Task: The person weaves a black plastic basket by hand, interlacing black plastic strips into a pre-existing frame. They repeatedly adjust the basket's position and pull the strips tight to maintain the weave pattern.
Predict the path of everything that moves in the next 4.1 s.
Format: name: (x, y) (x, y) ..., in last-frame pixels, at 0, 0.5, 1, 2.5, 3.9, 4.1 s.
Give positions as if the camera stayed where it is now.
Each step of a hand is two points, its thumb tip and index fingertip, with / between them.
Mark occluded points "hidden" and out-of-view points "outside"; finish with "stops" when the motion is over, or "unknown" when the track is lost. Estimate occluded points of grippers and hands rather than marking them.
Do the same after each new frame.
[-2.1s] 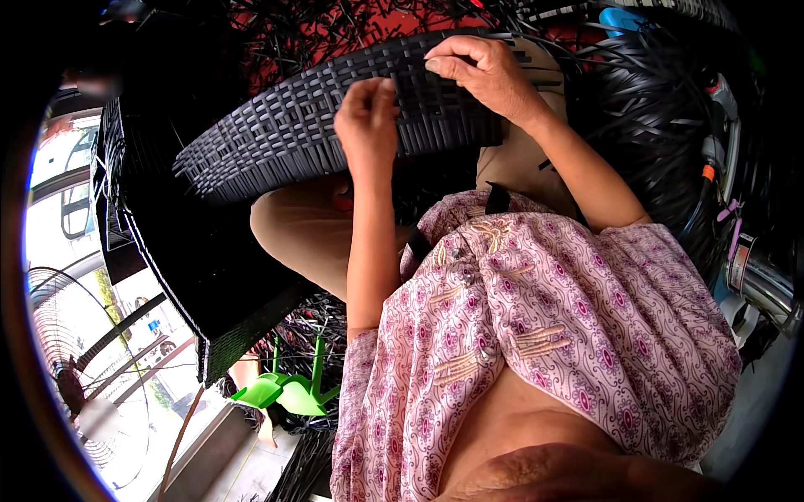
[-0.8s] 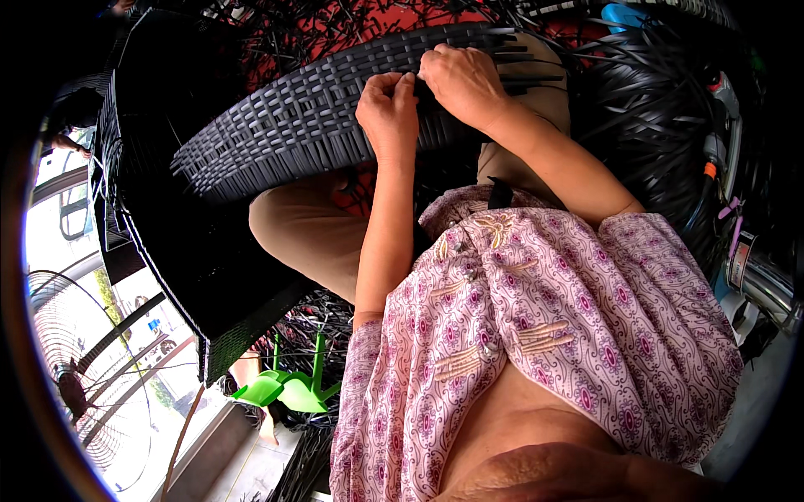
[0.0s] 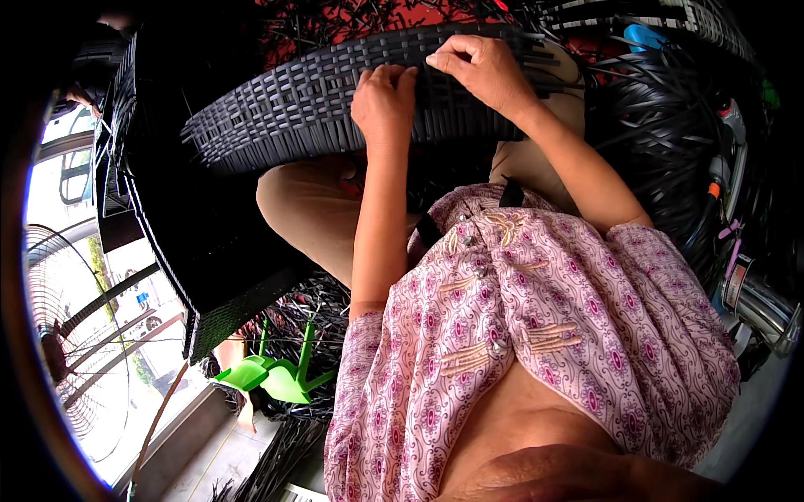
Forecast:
black woven basket frame: (358, 100) (363, 95) (345, 89) (356, 101) (358, 95) (336, 113)
black plastic weaving strip: (422, 67) (424, 68) (432, 70) (376, 68) (368, 77) (326, 94)
left hand: (408, 70)/(398, 74) (410, 69)/(405, 72) (420, 71)/(413, 73) (358, 78)/(354, 80) (348, 76)/(348, 87) (284, 107)/(284, 115)
right hand: (433, 60)/(440, 59) (438, 63)/(449, 68) (440, 65)/(449, 67) (390, 59)/(395, 61) (384, 78)/(393, 63) (363, 66)/(359, 55)

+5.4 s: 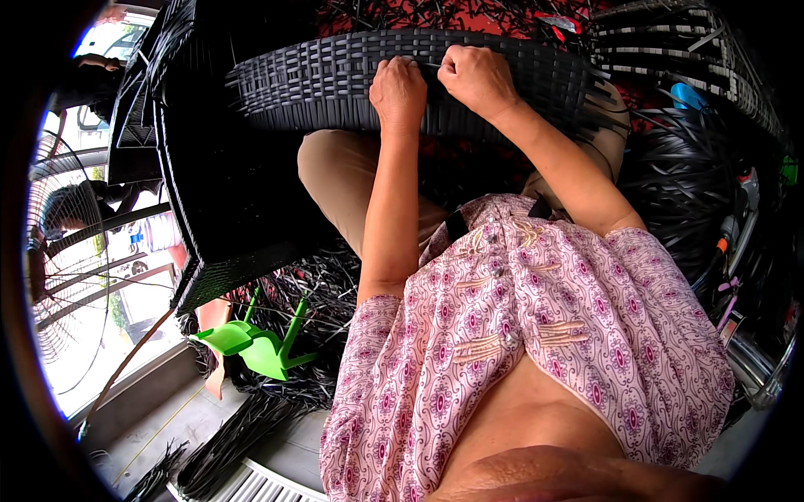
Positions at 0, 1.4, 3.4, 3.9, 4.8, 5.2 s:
black woven basket frame: (417, 84) (400, 86) (412, 83) (404, 87) (386, 76) (385, 73)
black plastic weaving strip: (430, 65) (371, 51) (385, 68) (334, 69) (370, 53) (372, 51)
left hand: (413, 62)/(409, 65) (354, 61)/(357, 64) (378, 65)/(376, 63) (290, 75)/(290, 81) (369, 65)/(362, 68) (369, 64)/(366, 65)
right hand: (446, 65)/(452, 69) (381, 42)/(387, 39) (390, 61)/(404, 59) (371, 62)/(366, 44) (376, 48)/(381, 51) (379, 47)/(384, 50)

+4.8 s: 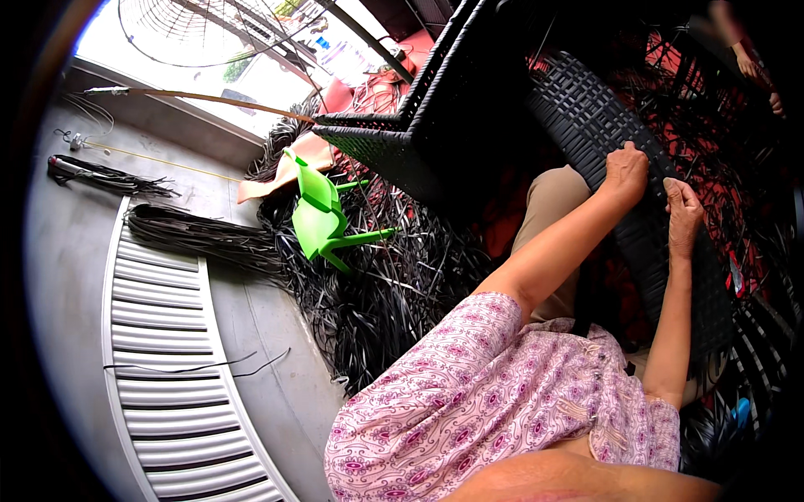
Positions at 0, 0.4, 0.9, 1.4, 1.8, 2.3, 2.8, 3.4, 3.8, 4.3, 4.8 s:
black woven basket frame: (647, 195) (649, 192) (648, 199) (651, 214) (651, 215) (651, 212) (650, 209) (649, 208) (650, 210) (652, 209) (651, 224)
black plastic weaving strip: (656, 169) (659, 171) (656, 172) (651, 172) (647, 174) (634, 166) (617, 111) (636, 147) (632, 150) (627, 144) (551, 77)
left hand: (642, 172)/(636, 167) (644, 173)/(641, 169) (639, 169)/(635, 166) (640, 163)/(635, 161) (640, 163)/(635, 162) (632, 151)/(629, 154) (609, 90)/(608, 94) (628, 143)/(619, 139) (623, 139)/(618, 140) (621, 133)/(617, 133) (544, 67)/(536, 65)
right hand: (668, 179)/(665, 181) (670, 180)/(668, 183) (669, 185)/(667, 187) (665, 183)/(665, 189) (657, 181)/(660, 190) (644, 172)/(654, 177) (636, 120)/(631, 117) (648, 157)/(651, 162) (642, 156)/(646, 162) (632, 146)/(640, 152) (748, 318)/(758, 321)

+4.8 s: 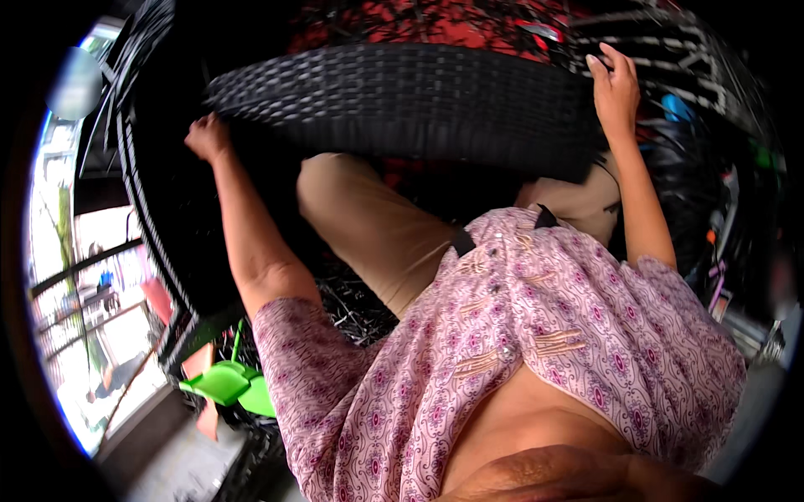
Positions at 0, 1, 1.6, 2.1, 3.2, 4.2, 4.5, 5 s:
black woven basket frame: (415, 107) (478, 90) (483, 94) (488, 123) (502, 138) (492, 132) stops
black plastic weaving strip: hidden hidden hidden hidden (500, 153) (452, 131) (445, 131) (441, 130)
left hand: (214, 116)/(211, 121) (292, 143)/(291, 145) (303, 181)/(308, 172) (318, 208)/(316, 207) (487, 195)/(488, 157) (438, 129)/(424, 138) (434, 132)/(423, 135) (434, 136)/(425, 139)
right hand: (587, 56)/(598, 46) (624, 28)/(628, 24) (619, 32)/(631, 37) (633, 37)/(655, 36) (522, 185)/(517, 179) (470, 133)/(474, 131) (464, 129)/(469, 129) (453, 119)/(456, 117)

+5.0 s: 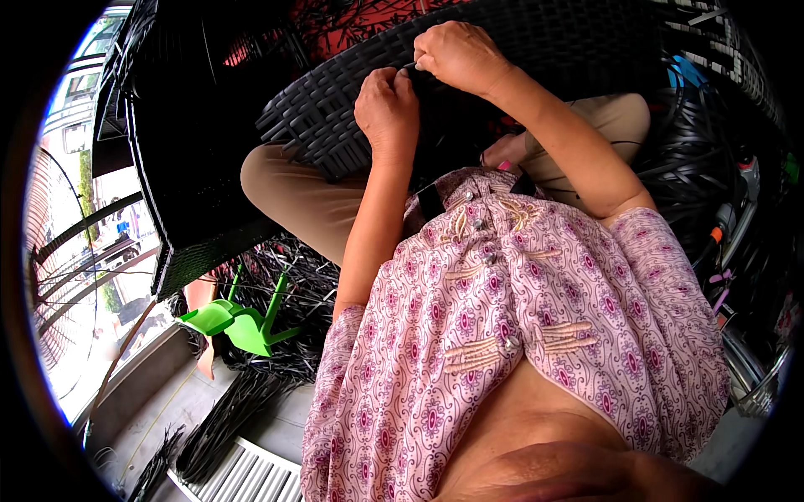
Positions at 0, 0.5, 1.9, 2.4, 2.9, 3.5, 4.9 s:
black woven basket frame: (467, 69) (456, 68) (452, 73) (451, 76) (431, 83) (440, 80) (428, 87)
black plastic weaving strip: (410, 68) (389, 76) (375, 86) (364, 93) (319, 127) (351, 96) (310, 139)
left hand: (401, 73)/(395, 77) (357, 87)/(360, 97) (363, 87)/(360, 92) (357, 92)/(356, 98) (296, 129)/(297, 131) (341, 99)/(335, 108) (288, 139)/(289, 146)
right hand: (421, 56)/(426, 55) (422, 67)/(401, 49) (385, 80)/(398, 79) (377, 84)/(382, 76) (329, 118)/(318, 103) (357, 92)/(358, 83) (318, 124)/(306, 110)

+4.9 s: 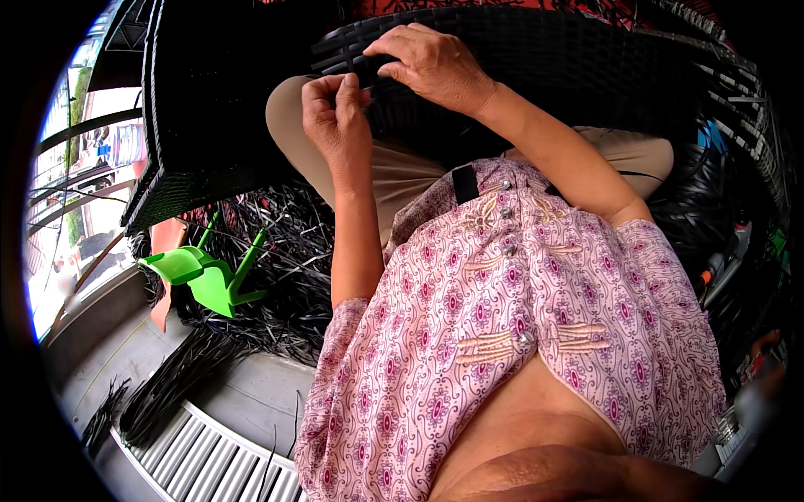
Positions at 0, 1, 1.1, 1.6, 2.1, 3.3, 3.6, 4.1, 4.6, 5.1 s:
black woven basket frame: (509, 73) (505, 73) (504, 74) (504, 72) (501, 71) (490, 69) (493, 71) (498, 72) (521, 73) (508, 19)
black plastic weaving strip: (371, 83) (391, 62) (391, 62) (384, 64) (375, 78) (335, 80) (313, 93) (289, 130) (307, 137) (298, 115)
left hand: (348, 75)/(345, 83) (374, 66)/(366, 71) (371, 66)/(366, 70) (373, 70)/(367, 70) (355, 72)/(354, 78) (311, 87)/(308, 81) (312, 107)/(289, 107) (349, 76)/(345, 70) (390, 92)/(384, 93) (377, 32)/(376, 33)
right hand: (382, 71)/(376, 52) (409, 59)/(426, 67) (409, 59)/(425, 67) (398, 59)/(412, 60) (390, 72)/(391, 58) (365, 70)/(358, 62) (360, 58)/(358, 34) (354, 58)/(361, 24) (380, 69)/(370, 34) (365, 12)/outside

